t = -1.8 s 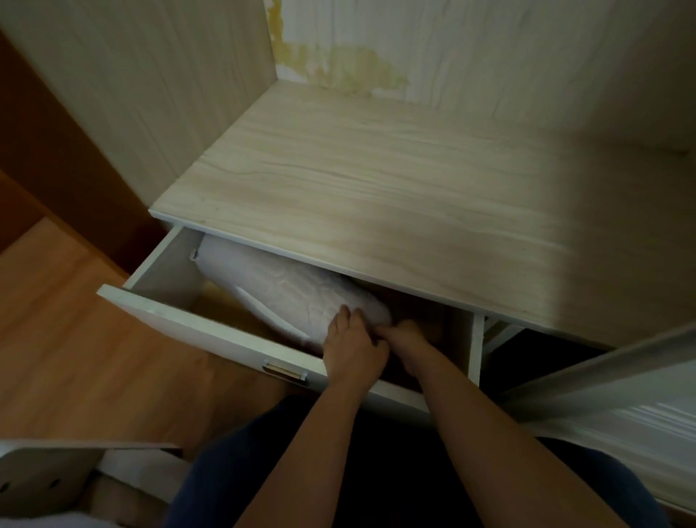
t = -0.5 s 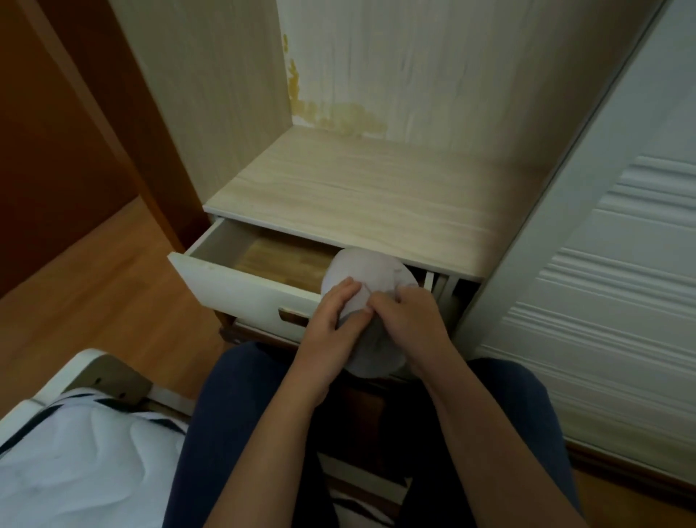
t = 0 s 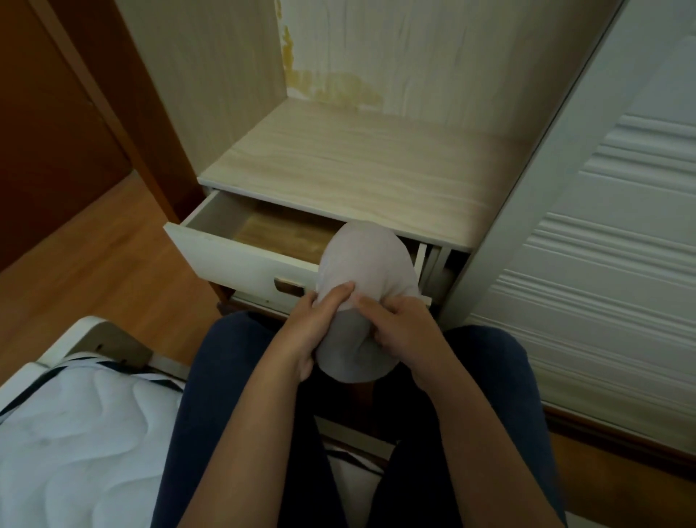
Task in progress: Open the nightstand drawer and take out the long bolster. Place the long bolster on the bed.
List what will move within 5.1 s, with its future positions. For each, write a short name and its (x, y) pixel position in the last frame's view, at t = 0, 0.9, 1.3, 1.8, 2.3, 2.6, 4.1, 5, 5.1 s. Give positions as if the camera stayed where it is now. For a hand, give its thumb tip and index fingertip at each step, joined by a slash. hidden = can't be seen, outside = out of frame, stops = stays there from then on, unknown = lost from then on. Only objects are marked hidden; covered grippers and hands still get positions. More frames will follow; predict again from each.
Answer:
long light-grey bolster pillow: (364, 285) (369, 292) (351, 294) (258, 289) (217, 302) (225, 301) (236, 301) (103, 200) (74, 181)
white wooden drawer with metal handle: (289, 263) (289, 263) (289, 263) (289, 263) (309, 279) (313, 282) (301, 260) stops
left hand: (354, 281)/(344, 294) (355, 272)/(342, 306) (329, 296)/(328, 310) (253, 312)/(247, 315) (209, 313)/(210, 314) (218, 310)/(217, 313) (230, 313)/(229, 314) (82, 209)/(126, 216) (56, 191)/(103, 198)
right hand: (355, 287)/(370, 328) (383, 275)/(383, 302) (366, 291)/(372, 297) (282, 290)/(299, 276) (354, 295)/(347, 305) (361, 297)/(357, 299) (303, 254)/(286, 269) (103, 165)/(116, 174) (80, 148)/(91, 156)

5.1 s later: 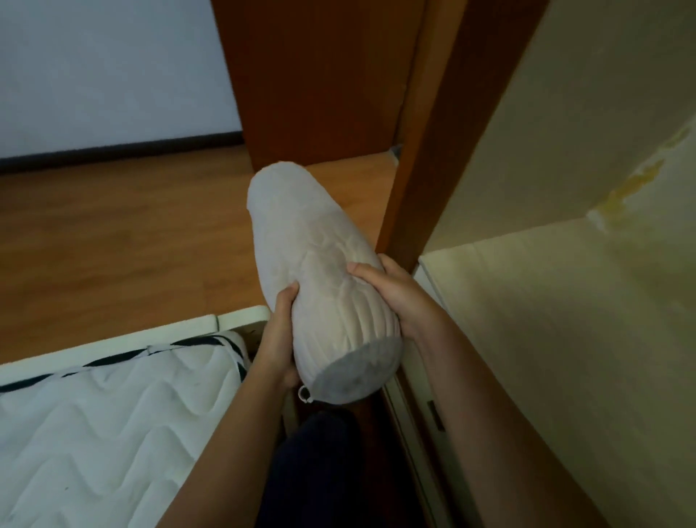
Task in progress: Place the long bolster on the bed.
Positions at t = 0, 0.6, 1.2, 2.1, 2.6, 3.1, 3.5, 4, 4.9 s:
long light-grey bolster pillow: (321, 278) (238, 69) outside outside outside outside outside outside hidden
left hand: (303, 284)/(330, 292) (201, 15)/(220, 101) outside/(76, 42) outside outside outside outside outside unknown
right hand: (345, 266)/(351, 257) (280, 62)/(288, 92) outside/(158, 22) outside/(42, 49) outside outside outside outside unknown

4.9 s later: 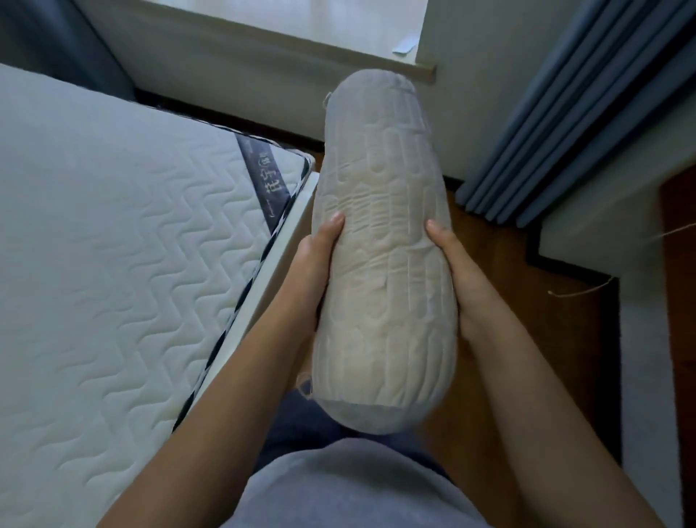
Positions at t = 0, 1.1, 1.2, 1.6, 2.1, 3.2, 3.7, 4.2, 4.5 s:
long light-grey bolster pillow: (382, 246) outside outside outside outside outside outside outside outside
left hand: (351, 212)/(373, 228) outside outside outside outside outside outside outside outside
right hand: (423, 219)/(404, 222) outside outside outside outside outside outside outside outside

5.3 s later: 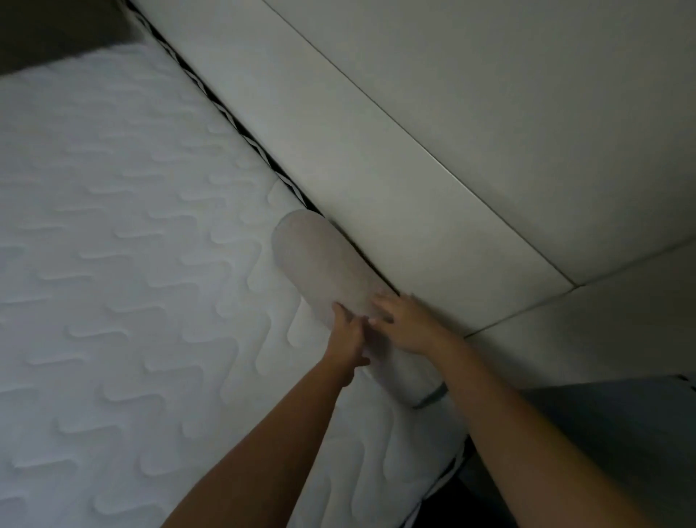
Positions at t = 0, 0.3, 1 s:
left hand: (366, 312)/(341, 297) (360, 310)/(340, 301) (344, 317)/(344, 302)

